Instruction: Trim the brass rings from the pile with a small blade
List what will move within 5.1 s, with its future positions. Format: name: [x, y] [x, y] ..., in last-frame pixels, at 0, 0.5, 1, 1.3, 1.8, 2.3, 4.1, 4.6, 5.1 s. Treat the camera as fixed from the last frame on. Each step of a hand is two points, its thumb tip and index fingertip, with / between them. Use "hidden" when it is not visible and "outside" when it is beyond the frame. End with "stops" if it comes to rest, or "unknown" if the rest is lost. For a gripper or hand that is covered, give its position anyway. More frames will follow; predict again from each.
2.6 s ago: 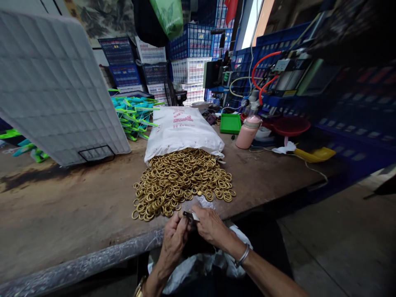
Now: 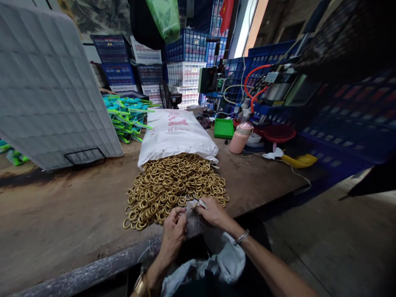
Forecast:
small blade with white handle: [201, 203] [198, 203] [196, 207] [195, 208] [195, 216] [194, 205] [189, 207] [183, 204] [197, 200]
left hand: [187, 213]/[186, 211] [191, 213]/[189, 208] [185, 209]/[188, 215] [182, 206]/[184, 216] [183, 210]/[181, 220] [188, 216]/[190, 223] [188, 251]/[187, 262] [182, 260]/[181, 262] unknown
right hand: [200, 207]/[200, 210] [194, 211]/[199, 213] [194, 216]/[197, 218] [193, 217]/[196, 220] [194, 222]/[196, 224] [188, 211]/[192, 218] [195, 213]/[190, 209] [187, 206]/[185, 205] [190, 201]/[192, 207]

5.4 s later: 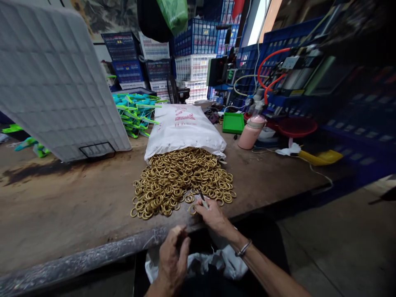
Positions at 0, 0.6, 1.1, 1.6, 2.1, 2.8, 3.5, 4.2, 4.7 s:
small blade with white handle: [204, 201] [203, 210] [204, 208] [192, 223] [191, 199] [190, 195] [199, 204] [200, 203] [192, 216]
brass ring: [193, 210] [193, 220] [192, 223] [186, 223] [186, 229] hidden hidden hidden hidden
left hand: [186, 243]/[187, 228] [195, 222]/[196, 229] [191, 222]/[192, 228] [188, 222]/[188, 230] [185, 226]/[188, 231] [186, 220]/[186, 226] [191, 217]/[193, 222] [189, 212]/[192, 221] [189, 212]/[189, 219]
right hand: [196, 206]/[197, 210] [194, 215]/[196, 219] [197, 214]/[197, 221] [202, 229]/[195, 224] [195, 202]/[193, 197] [195, 201]/[191, 198] [193, 211]/[195, 215] [195, 207]/[196, 214] [199, 221]/[194, 218]

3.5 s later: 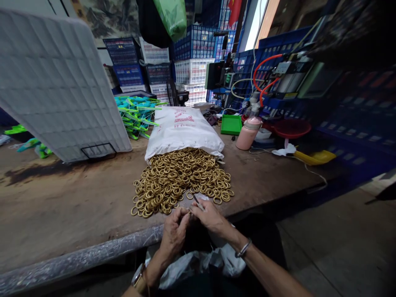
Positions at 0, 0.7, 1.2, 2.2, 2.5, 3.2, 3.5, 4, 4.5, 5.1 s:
small blade with white handle: [198, 202] [199, 201] [191, 214] [186, 199] [197, 201] [195, 203] [197, 200] [189, 214] [192, 193] [198, 197]
brass ring: hidden hidden hidden hidden [189, 204] [187, 211] [186, 210] [183, 211] hidden hidden
left hand: [190, 214]/[192, 219] [188, 210]/[191, 218] [188, 209]/[188, 217] [177, 212]/[181, 214] [179, 209]/[180, 209] [188, 211]/[189, 221] [185, 210]/[185, 218] [184, 212]/[183, 223] [182, 216]/[185, 219] [183, 210]/[184, 207]
right hand: [192, 208]/[193, 212] [194, 205]/[195, 212] [198, 218]/[193, 216] [196, 200]/[192, 198] [191, 203]/[194, 208] [189, 207]/[191, 212] [191, 204]/[193, 212] [196, 217]/[191, 215] [198, 196]/[196, 192] [192, 202]/[194, 207]

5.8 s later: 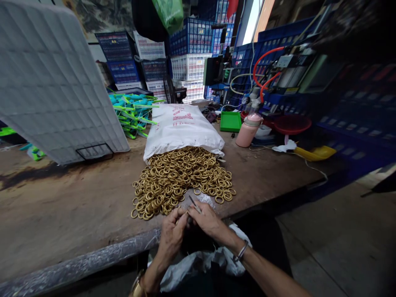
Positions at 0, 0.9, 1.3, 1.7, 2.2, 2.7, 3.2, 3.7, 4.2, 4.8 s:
small blade with white handle: [194, 205] [191, 214] [193, 202] [192, 195] [196, 196] [198, 199] [208, 197] [219, 193] [223, 200] [209, 205]
brass ring: hidden hidden hidden hidden hidden [189, 211] [199, 205] [212, 199] [220, 198] [208, 202]
left hand: [188, 214]/[190, 222] [187, 211]/[187, 220] [185, 218]/[187, 228] [182, 216]/[183, 217] [183, 211]/[182, 208] [188, 208]/[185, 212] [203, 204]/[201, 214] [212, 198]/[210, 208] [219, 198]/[216, 206] [210, 202]/[205, 211]
right hand: [190, 208]/[193, 216] [197, 220]/[192, 221] [200, 207]/[195, 204] [202, 197]/[198, 193] [192, 201]/[193, 206] [190, 207]/[194, 211] [200, 202]/[204, 207] [213, 194]/[213, 199] [224, 203]/[217, 201] [220, 213]/[209, 208]

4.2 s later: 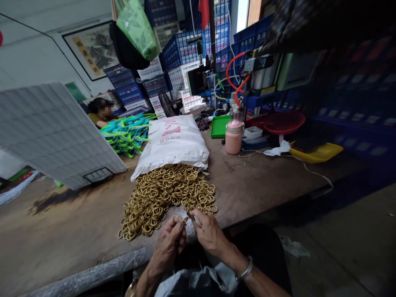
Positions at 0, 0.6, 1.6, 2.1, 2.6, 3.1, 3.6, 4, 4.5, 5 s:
small blade with white handle: [196, 219] [182, 226] [184, 207] [182, 203] [172, 212] [172, 215] [171, 225] [179, 215] [185, 207] [178, 211]
handful of brass rings: hidden hidden [152, 258] [150, 249] hidden hidden hidden hidden [150, 252] [153, 243]
brass ring: [186, 219] [175, 224] hidden hidden hidden hidden hidden hidden hidden hidden
brass ring: hidden hidden hidden [176, 209] [162, 219] [163, 223] [159, 227] [159, 235] hidden hidden
left hand: [182, 220]/[182, 229] [174, 225]/[173, 233] [157, 239]/[163, 235] [154, 232]/[157, 231] [160, 220]/[164, 226] [160, 225]/[165, 230] [160, 225]/[162, 230] [156, 235]/[159, 241] [153, 231]/[160, 232] [157, 225]/[160, 228]
right hand: [196, 223]/[189, 222] [192, 234]/[182, 229] [189, 210]/[189, 204] [179, 204]/[180, 207] [163, 217]/[168, 219] [165, 218]/[168, 224] [177, 230]/[173, 231] [187, 222]/[182, 217] [190, 211]/[188, 209] [182, 214]/[179, 213]

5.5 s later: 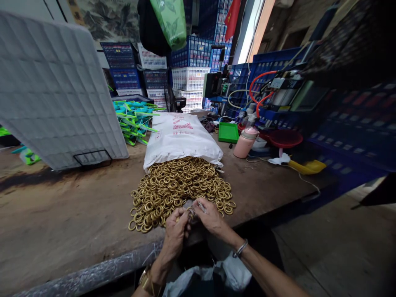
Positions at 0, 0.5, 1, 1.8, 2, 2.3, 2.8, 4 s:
small blade with white handle: [200, 206] [198, 210] [197, 208] [193, 214] [192, 215] [198, 206] [199, 206] [195, 206]
right hand: [194, 205]/[194, 211] [193, 211]/[196, 218] [191, 209]/[195, 217] [198, 218]/[194, 220] [201, 220]/[194, 216] [200, 212]/[197, 214] [190, 211]/[192, 217] [188, 210]/[191, 218]

